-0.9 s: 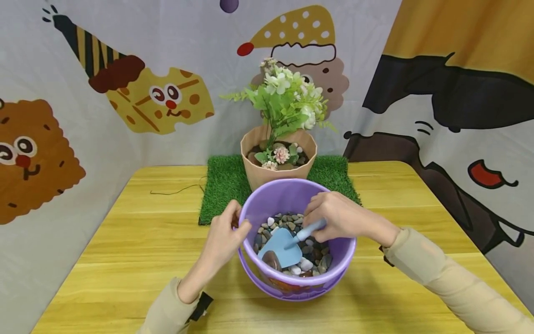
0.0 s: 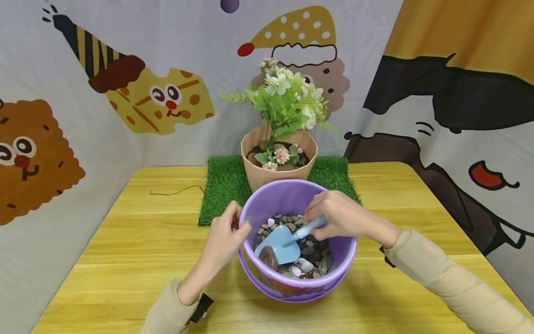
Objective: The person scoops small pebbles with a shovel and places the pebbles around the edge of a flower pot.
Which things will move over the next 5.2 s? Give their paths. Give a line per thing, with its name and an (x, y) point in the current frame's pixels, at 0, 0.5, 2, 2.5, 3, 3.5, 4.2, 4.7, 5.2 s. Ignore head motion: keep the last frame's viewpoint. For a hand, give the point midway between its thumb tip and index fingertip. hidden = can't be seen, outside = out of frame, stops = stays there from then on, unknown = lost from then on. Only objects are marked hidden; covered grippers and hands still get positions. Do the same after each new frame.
light blue toy shovel: (285, 243) (291, 230) (307, 159) (299, 156) (296, 154) (295, 153) (297, 158) (298, 197) (301, 231)
large brown pebble: (268, 257) (270, 244) (283, 161) (274, 161) (271, 163) (270, 167) hidden hidden hidden
right hand: (310, 228) (319, 216) (332, 155) (323, 152) (321, 151) (321, 149) (328, 155) (328, 187) (322, 220)

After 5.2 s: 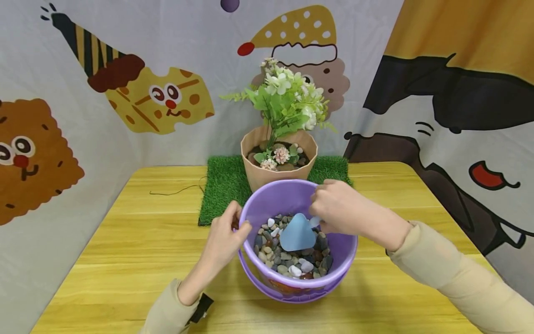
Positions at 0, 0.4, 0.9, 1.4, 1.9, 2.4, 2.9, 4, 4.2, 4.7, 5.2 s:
light blue toy shovel: (301, 231) (292, 235) (289, 238) (288, 238) (287, 237) (286, 238) (286, 236) (300, 195) (300, 186) (295, 159) (281, 148)
scoopful of small red and beige pebbles: hidden (264, 249) (264, 249) (264, 249) (262, 251) (262, 253) (259, 247) (270, 198) (270, 187) (267, 158) (258, 147)
right hand: (323, 221) (315, 226) (311, 229) (309, 228) (308, 227) (306, 229) (310, 223) (330, 187) (330, 179) (320, 154) (298, 146)

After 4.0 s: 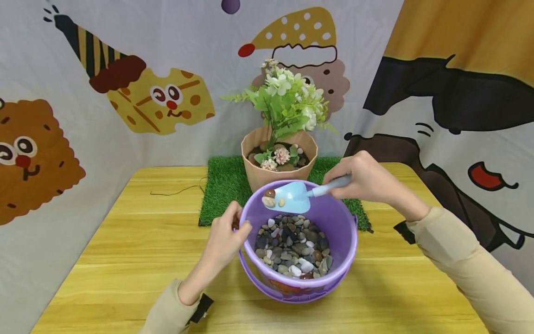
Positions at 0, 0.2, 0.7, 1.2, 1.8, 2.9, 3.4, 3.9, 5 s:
light blue toy shovel: (300, 196) (300, 186) (295, 159) (281, 149) (271, 148) (268, 147) (270, 148) (280, 149) (300, 199)
scoopful of small red and beige pebbles: (270, 199) (270, 188) (267, 159) (258, 147) (256, 147) hidden hidden hidden hidden
right hand: (330, 188) (330, 180) (320, 155) (298, 147) (288, 139) (280, 132) (286, 137) (300, 149) (329, 199)

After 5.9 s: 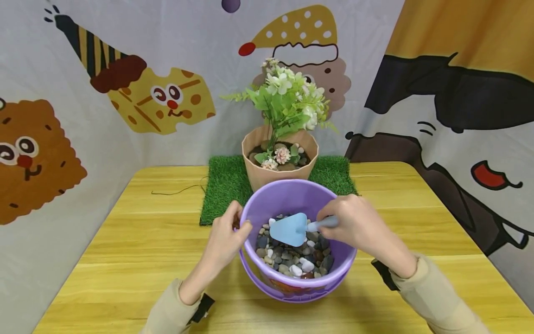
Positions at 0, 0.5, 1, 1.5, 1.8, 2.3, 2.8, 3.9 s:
light blue toy shovel: (298, 229) (297, 240) stops
left hand: (248, 225) (248, 225) (248, 225) (247, 212) (238, 174) (247, 156) (246, 154) unknown
right hand: (322, 227) (318, 235) (315, 236) (325, 180) (322, 151) (317, 153) (316, 151) unknown

